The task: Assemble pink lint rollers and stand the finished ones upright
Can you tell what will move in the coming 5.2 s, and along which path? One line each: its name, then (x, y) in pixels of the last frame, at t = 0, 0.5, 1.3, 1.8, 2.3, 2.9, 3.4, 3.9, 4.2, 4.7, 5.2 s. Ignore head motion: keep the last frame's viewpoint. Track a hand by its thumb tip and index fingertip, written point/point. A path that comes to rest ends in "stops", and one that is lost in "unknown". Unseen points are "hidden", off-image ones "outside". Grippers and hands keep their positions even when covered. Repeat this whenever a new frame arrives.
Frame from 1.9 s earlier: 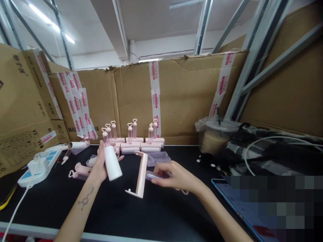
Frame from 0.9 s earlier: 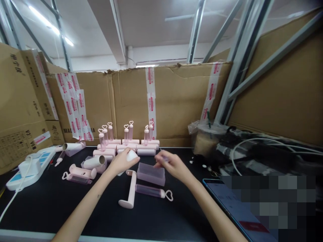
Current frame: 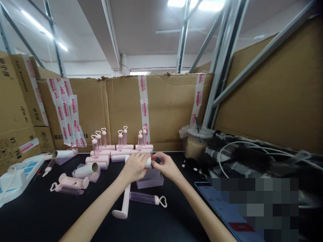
white lint roll: (139, 161) (136, 164) (135, 164) (133, 155) (140, 157) (140, 157) (148, 171) (146, 168) (146, 165) stops
pink roller frame: (125, 200) (125, 200) (125, 200) (125, 200) (125, 200) (125, 200) (125, 200) (124, 196) (141, 179) (141, 161) (146, 184)
clear handle with heart loop: (147, 199) (147, 199) (147, 199) (147, 199) (147, 199) (147, 199) (147, 199) (147, 199) (126, 204) (134, 168) (122, 182)
clear purple roller cover: (150, 179) (150, 179) (150, 179) (150, 179) (150, 179) (150, 179) (146, 181) (146, 174) (136, 171) stops
left hand: (149, 166)/(151, 156) (145, 169)/(149, 161) (144, 169)/(150, 163) (134, 148)/(129, 143) (132, 148)/(132, 148) (131, 149)/(129, 148) (150, 172)/(144, 163) (132, 202)/(128, 180) (129, 176)/(138, 178) (136, 169)/(138, 161) (137, 184)/(139, 183)
right hand: (153, 162)/(151, 159) (150, 169)/(151, 165) (150, 169)/(150, 164) (149, 166)/(147, 159) (154, 162)/(150, 157) (152, 162)/(149, 159) (158, 184)/(153, 162) (150, 165)/(154, 160) (145, 169)/(143, 165) (149, 163)/(145, 158) (137, 182)/(143, 182)

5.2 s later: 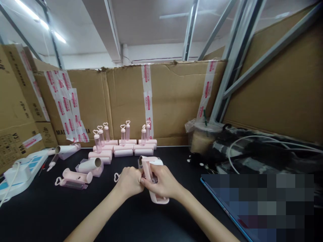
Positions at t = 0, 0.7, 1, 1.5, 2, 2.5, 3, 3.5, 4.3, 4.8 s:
white lint roll: (152, 161) (152, 161) (152, 161) (141, 161) (125, 156) stops
pink roller frame: (151, 182) (150, 172) (138, 181) (138, 176) (124, 165) (118, 165) stops
clear handle with heart loop: (126, 178) (128, 170) (130, 199) (126, 181) (114, 169) (111, 169) stops
clear purple roller cover: (141, 166) (141, 166) (141, 166) (136, 168) (130, 161) stops
white lint roll: (144, 152) (144, 152) (144, 152) (144, 152) (143, 151) (151, 157) (135, 164) (130, 159) (138, 179) (134, 192)
pink roller frame: (144, 147) (144, 147) (144, 147) (144, 147) (143, 146) (151, 152) (140, 165) (128, 169) (145, 187) (143, 194)
clear handle with heart loop: (144, 135) (144, 135) (144, 135) (144, 135) (143, 134) (150, 140) (116, 192) (123, 194) (170, 212) (170, 209)
clear purple roller cover: hidden hidden hidden hidden hidden (150, 159) (152, 148) (164, 178) stops
clear-handled screwdriver: hidden (182, 172) (169, 174) (175, 169) (180, 164) (184, 160) (184, 159) hidden hidden (166, 163)
left hand: (141, 180)/(144, 179) (127, 177)/(130, 171) (129, 203)/(137, 195) (129, 184)/(134, 179) (117, 171)/(121, 166) (139, 170)/(136, 165) (131, 166)/(137, 172) (129, 167)/(131, 176) (144, 164)/(155, 176) (142, 176)/(145, 172)
right hand: (142, 178)/(148, 178) (152, 178)/(151, 168) (140, 185)/(141, 182) (145, 167)/(145, 161) (135, 151)/(139, 144) (156, 160)/(157, 149) (159, 155)/(155, 146) (162, 150)/(160, 150) (154, 150)/(151, 157) (158, 153)/(157, 166)

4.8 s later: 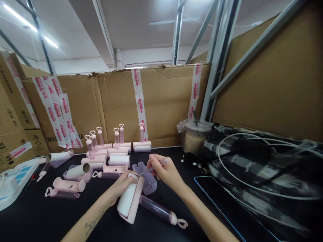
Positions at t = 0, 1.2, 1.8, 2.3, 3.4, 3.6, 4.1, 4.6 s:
white lint roll: (127, 197) (135, 185) (134, 173) (113, 158) (127, 165) (126, 165) (127, 166) (124, 156)
pink roller frame: (135, 199) (146, 188) (146, 175) (156, 163) (149, 180) stops
clear handle with heart loop: (163, 212) hidden (168, 179) (178, 173) (170, 192) stops
clear-handled screwdriver: (156, 165) (157, 198) hidden hidden (148, 161) (147, 161) stops
left hand: (135, 180)/(138, 176) (145, 160)/(141, 166) (142, 148)/(141, 153) (110, 141)/(116, 147) (131, 169)/(139, 161) (132, 170)/(140, 162) (129, 171)/(139, 163) (118, 148)/(115, 146)
right hand: (148, 156)/(148, 169) (148, 185)/(150, 188) (142, 155)/(135, 150) (158, 144)/(154, 145) (140, 164)/(138, 160) (141, 164)/(138, 160) (141, 167)/(141, 163) (138, 166)/(136, 158)

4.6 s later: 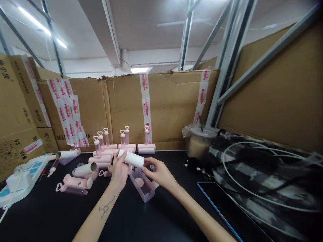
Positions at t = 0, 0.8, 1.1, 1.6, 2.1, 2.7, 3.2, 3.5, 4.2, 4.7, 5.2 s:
white lint roll: (131, 159) (138, 172) (139, 177) (143, 177) (140, 175) stops
pink roller frame: (153, 184) (153, 184) (161, 179) (157, 150) (146, 176) (146, 174) (149, 178) (146, 174) (153, 179) (146, 179) (138, 177)
clear handle with heart loop: (176, 196) (176, 196) (187, 200) (170, 173) (149, 174) (128, 176) (125, 179) (127, 179) hidden hidden hidden
clear-handled screwdriver: (152, 167) (161, 168) (163, 170) (169, 173) (177, 179) hidden hidden hidden (155, 180) (174, 171) (171, 171)
left hand: (126, 151)/(123, 149) (138, 158)/(132, 157) (141, 167)/(135, 166) (153, 173)/(150, 166) (153, 178)/(153, 169) (135, 173)/(137, 171) (139, 177)/(142, 178) (138, 174)/(141, 175) (141, 170)/(141, 171) (135, 178)/(136, 173) (135, 187)/(134, 177)
right hand: (144, 168)/(142, 161) (156, 173)/(154, 170) (167, 190)/(167, 172) (158, 163)/(160, 159) (164, 180)/(153, 168) (140, 175)/(142, 171) (145, 184)/(145, 173) (139, 175)/(142, 168) (144, 173)/(145, 164) (161, 163)/(155, 155) (165, 162)/(162, 171)

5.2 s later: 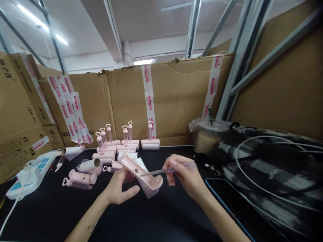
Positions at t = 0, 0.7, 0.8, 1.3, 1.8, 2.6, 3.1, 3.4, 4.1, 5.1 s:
pink roller frame: (140, 174) (142, 188) (141, 189) (140, 188) (141, 188) (139, 186) (139, 188) (139, 188) (139, 196) (141, 193)
clear-handled screwdriver: (176, 169) (176, 182) (175, 182) (174, 179) (172, 178) (168, 176) (168, 177) (166, 177) (163, 180) (167, 178)
left hand: (138, 184)/(137, 174) (138, 188)/(144, 183) (136, 187)/(141, 183) (134, 183)/(138, 183) (133, 181)/(138, 186) (133, 181)/(135, 185) (134, 181)/(136, 187) (134, 182)/(135, 187) (135, 186)/(134, 193) (135, 184)/(137, 193)
right hand: (169, 159)/(166, 168) (170, 174)/(164, 180) (169, 176)/(163, 179) (167, 172)/(164, 179) (166, 173)/(163, 184) (164, 173)/(161, 181) (164, 174)/(162, 182) (164, 175)/(163, 182) (162, 177)/(166, 185) (163, 176)/(167, 184)

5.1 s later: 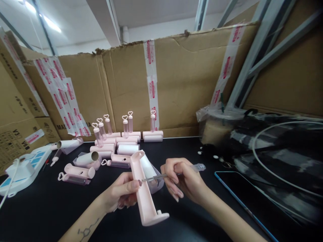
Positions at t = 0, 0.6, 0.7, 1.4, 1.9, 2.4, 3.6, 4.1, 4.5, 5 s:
pink roller frame: (144, 190) (140, 196) (139, 198) (143, 195) (144, 192) (145, 194) hidden (144, 164) (136, 184) (151, 187)
clear handle with heart loop: hidden hidden hidden hidden hidden hidden hidden (134, 175) (127, 210) (133, 192)
clear purple roller cover: (156, 184) (156, 184) (156, 184) (156, 184) (156, 184) (156, 184) (156, 184) (156, 184) (156, 184) (147, 182)
clear-handled screwdriver: (176, 173) (171, 180) (170, 179) (177, 179) (176, 179) (175, 178) (175, 179) (171, 173) (157, 203) (158, 168)
right hand: (171, 170)/(177, 179) (167, 174)/(174, 184) (167, 174)/(175, 185) (172, 177)/(178, 186) (169, 175)/(179, 187) (166, 172)/(176, 184) (163, 173)/(171, 188) (153, 176)/(166, 170) (144, 191)/(150, 192) (148, 174)/(154, 170)

